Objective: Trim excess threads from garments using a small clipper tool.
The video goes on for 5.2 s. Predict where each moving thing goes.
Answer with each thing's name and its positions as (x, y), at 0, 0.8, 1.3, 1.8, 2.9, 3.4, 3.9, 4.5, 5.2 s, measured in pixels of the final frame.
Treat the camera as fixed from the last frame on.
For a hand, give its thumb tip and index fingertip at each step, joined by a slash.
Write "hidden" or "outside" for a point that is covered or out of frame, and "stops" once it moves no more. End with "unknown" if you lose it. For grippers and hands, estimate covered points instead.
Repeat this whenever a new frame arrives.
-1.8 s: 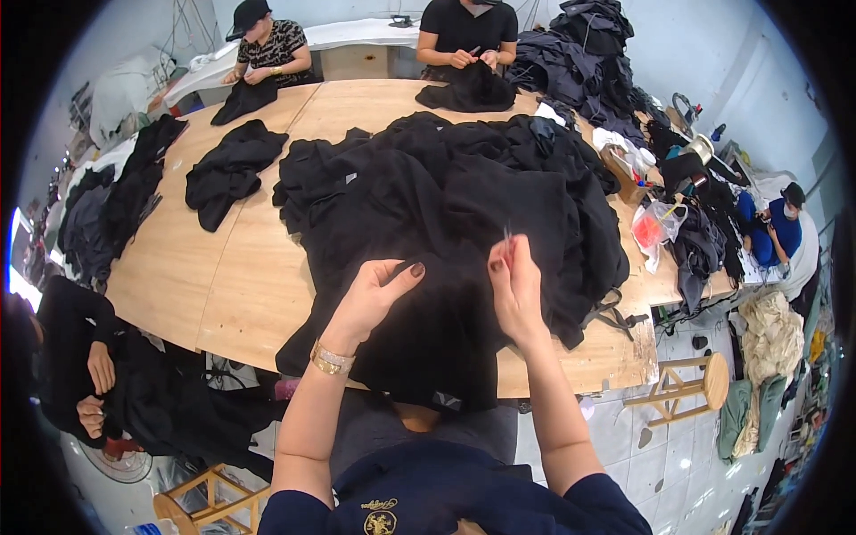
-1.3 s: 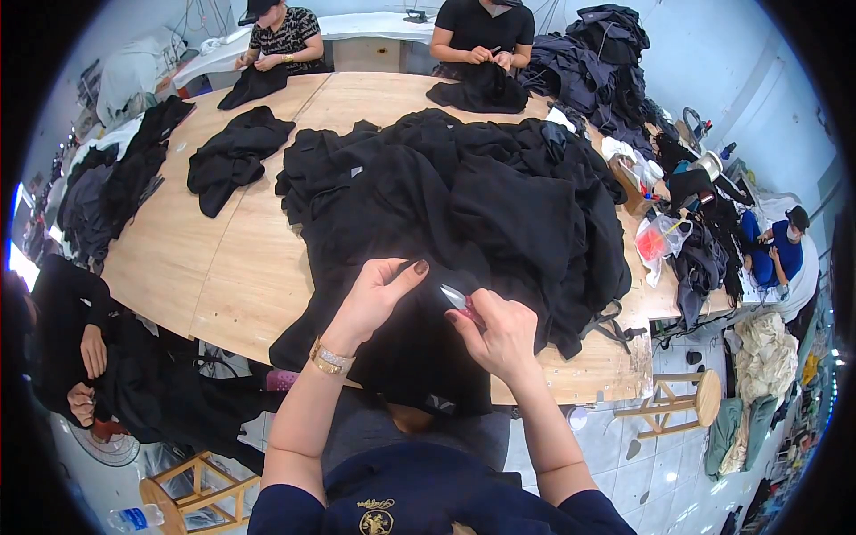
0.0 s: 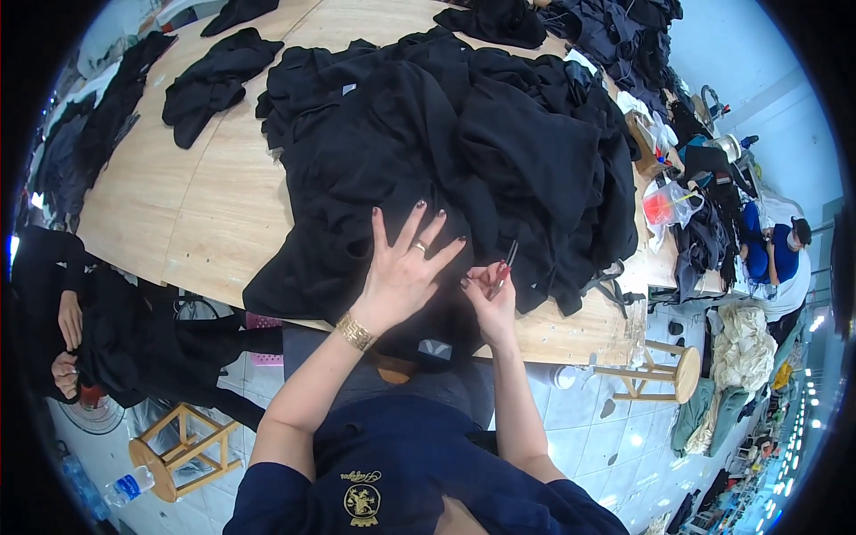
red-handled thread clipper: (503, 270) (508, 267) (465, 280) (453, 280) (479, 271) (450, 278) (444, 273) (454, 277) (463, 256)
black garment: (395, 234) (405, 222) (395, 219) stops
left hand: (436, 278)/(452, 255) (432, 265)/(435, 249) (422, 263)/(426, 247) (422, 266)/(427, 250) (419, 272)/(426, 257) (415, 265)/(417, 250) (417, 270)/(420, 253) (423, 270)/(409, 259) (416, 250)/(429, 227)
right hand: (465, 281)/(487, 279) (457, 260)/(484, 269) (450, 282)/(469, 295) (436, 285)/(460, 294) (451, 259)/(453, 250) (442, 283)/(452, 291) (433, 281)/(449, 289) (423, 283)/(439, 252) (438, 264)/(446, 245)

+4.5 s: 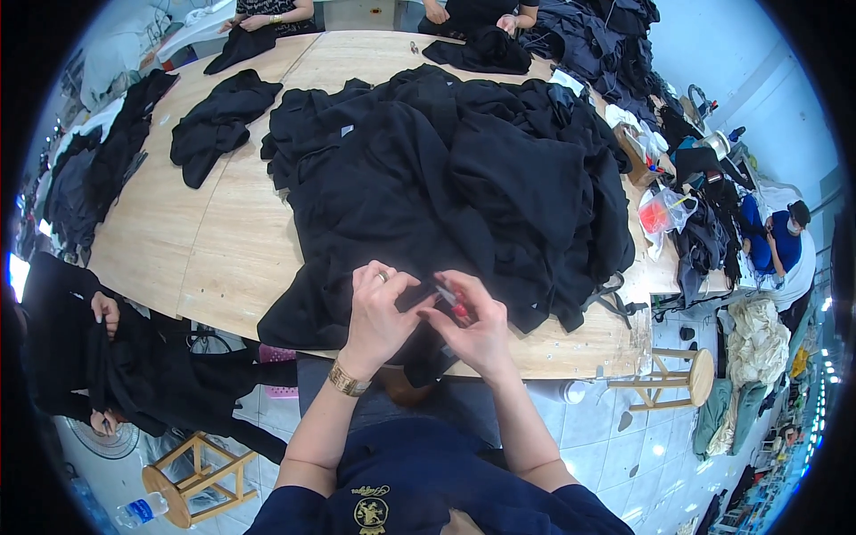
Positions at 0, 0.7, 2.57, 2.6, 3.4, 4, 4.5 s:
red-handled thread clipper: (455, 304) (465, 284) (473, 321) (469, 317) (462, 284) (449, 286) (467, 275)
left hand: (426, 299)/(413, 289) (418, 281)/(430, 258) (374, 298)/(372, 292) (369, 295)/(367, 290) (393, 291)/(394, 300) (377, 275)/(361, 300) (375, 293)/(369, 274)
right hand: (427, 311)/(440, 281) (441, 293)/(448, 275) (453, 323)/(465, 294) (447, 320)/(461, 290) (437, 290)/(441, 289) (427, 301)/(425, 295) (452, 289)/(446, 280)

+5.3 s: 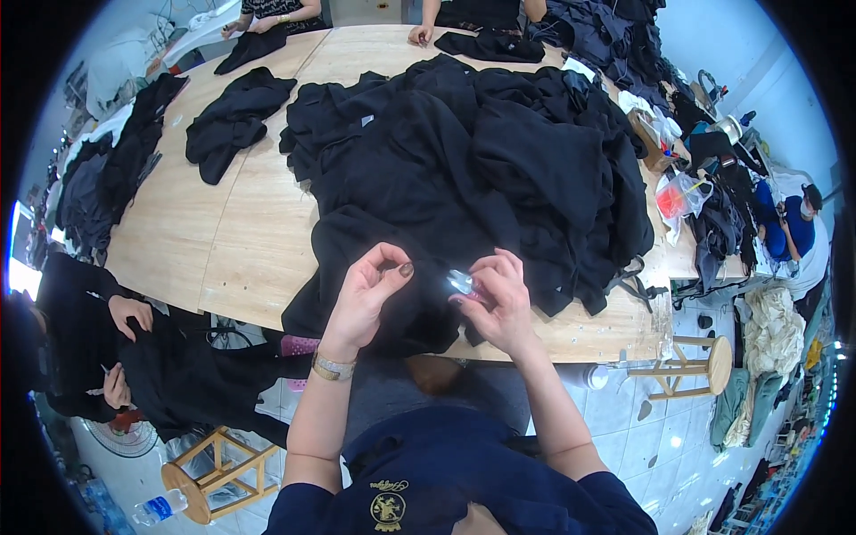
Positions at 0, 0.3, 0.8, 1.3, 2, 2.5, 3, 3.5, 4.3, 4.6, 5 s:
red-handled thread clipper: (467, 286) (459, 294) (466, 290) (474, 299) (472, 295) (460, 293) (462, 297) (464, 294) (473, 250) (488, 234) (496, 237)
left hand: (408, 271)/(406, 266) (410, 272)/(411, 262) (414, 272)/(413, 260) (424, 275)/(426, 258) (412, 266)/(412, 247) (419, 270)/(418, 248) (423, 272)/(420, 249) (423, 270)/(422, 248) (425, 262)/(425, 242) (385, 237)/(376, 225) (445, 327)/(418, 349)
right hand: (455, 298)/(472, 284) (451, 307)/(469, 291) (449, 306)/(468, 286) (448, 297)/(445, 281) (457, 306)/(481, 297) (451, 309)/(476, 299) (457, 308)/(484, 297) (457, 309)/(485, 295) (459, 264)/(458, 260) (462, 244)/(466, 246) (469, 245)/(472, 251)

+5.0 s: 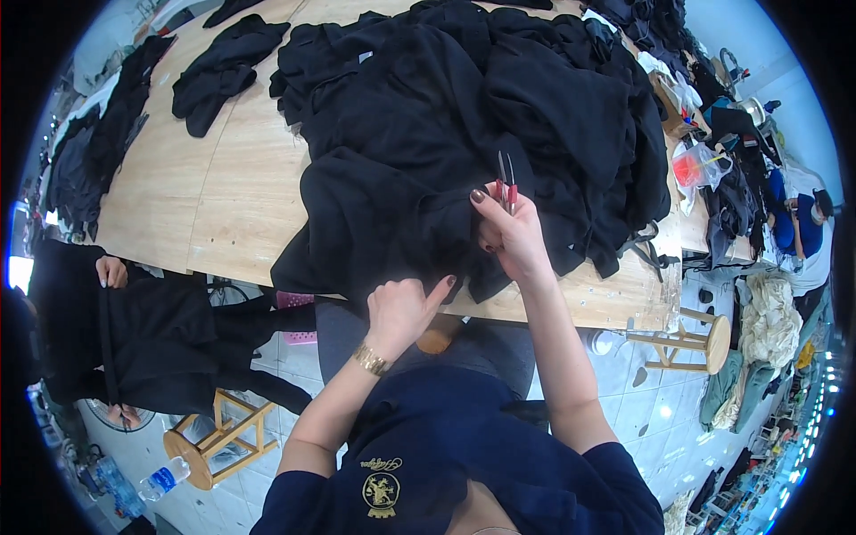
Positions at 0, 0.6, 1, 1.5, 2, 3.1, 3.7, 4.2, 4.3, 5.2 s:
red-handled thread clipper: (507, 186) (466, 253) (453, 260) (454, 268) (454, 276) stops
left hand: (446, 282)/(416, 305) (375, 244)/(400, 248) (390, 260)/(410, 267) (390, 262)/(405, 271) (392, 265)/(409, 267) (396, 270)/(415, 272) (424, 281)/(434, 272) stops
right hand: (477, 194)/(480, 200) (437, 253)/(438, 239) (434, 263)/(441, 263) (464, 272)/(470, 275) (439, 287)/(462, 278) (438, 286)/(463, 283) (440, 292)/(465, 285) stops

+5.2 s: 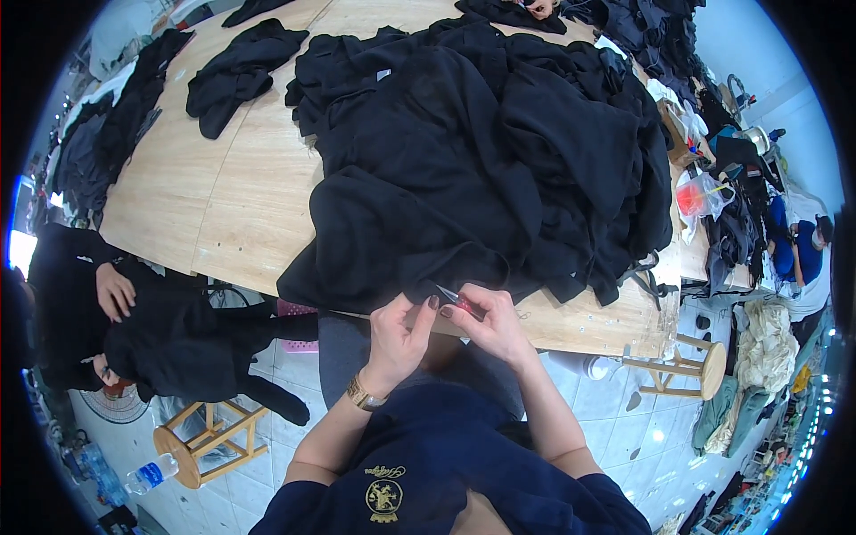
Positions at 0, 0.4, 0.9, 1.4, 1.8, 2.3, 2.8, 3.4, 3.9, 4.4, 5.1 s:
red-handled thread clipper: (459, 300) (456, 302) (473, 291) (491, 266) (466, 298) (455, 303) (452, 300) (494, 276) (513, 264) (481, 304) (462, 290)
left hand: (432, 303)/(435, 295) (432, 304)/(436, 294) (425, 297)/(434, 289) (415, 291)/(429, 288) (414, 293)/(425, 288) (411, 291)/(425, 289) (418, 295)/(432, 293) (408, 278)/(409, 255) (445, 273)/(437, 279) (432, 259)/(425, 267) (427, 253)/(422, 261)
right hand: (444, 311)/(465, 311) (443, 312)/(461, 312) (458, 292)/(466, 301) (465, 268)/(462, 276) (444, 298)/(450, 286) (441, 313)/(464, 311) (438, 309)/(463, 309) (463, 292)/(480, 293) (473, 274)/(493, 274) (450, 292)/(469, 292) (453, 294)/(473, 293)

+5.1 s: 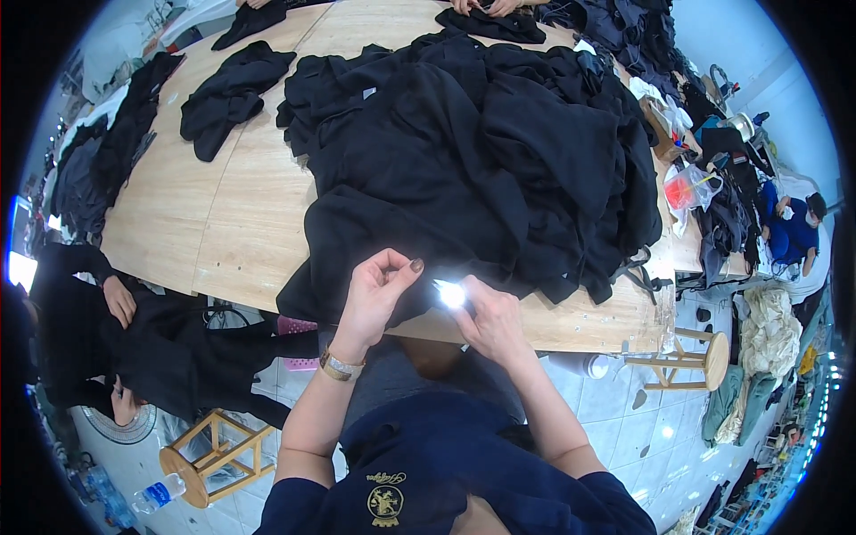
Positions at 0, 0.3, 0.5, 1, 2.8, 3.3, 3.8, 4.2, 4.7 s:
red-handled thread clipper: (455, 297) (455, 295) (453, 296) (455, 295) (469, 287) (456, 290) (458, 281) (463, 288) (472, 283)
right hand: (446, 302)/(466, 299) (448, 302)/(467, 300) (448, 304)/(466, 300) (451, 306)/(468, 299) (454, 296)/(465, 289) (442, 302)/(467, 297) (450, 284)/(452, 269) (445, 299)/(460, 292) (440, 280)/(445, 278)

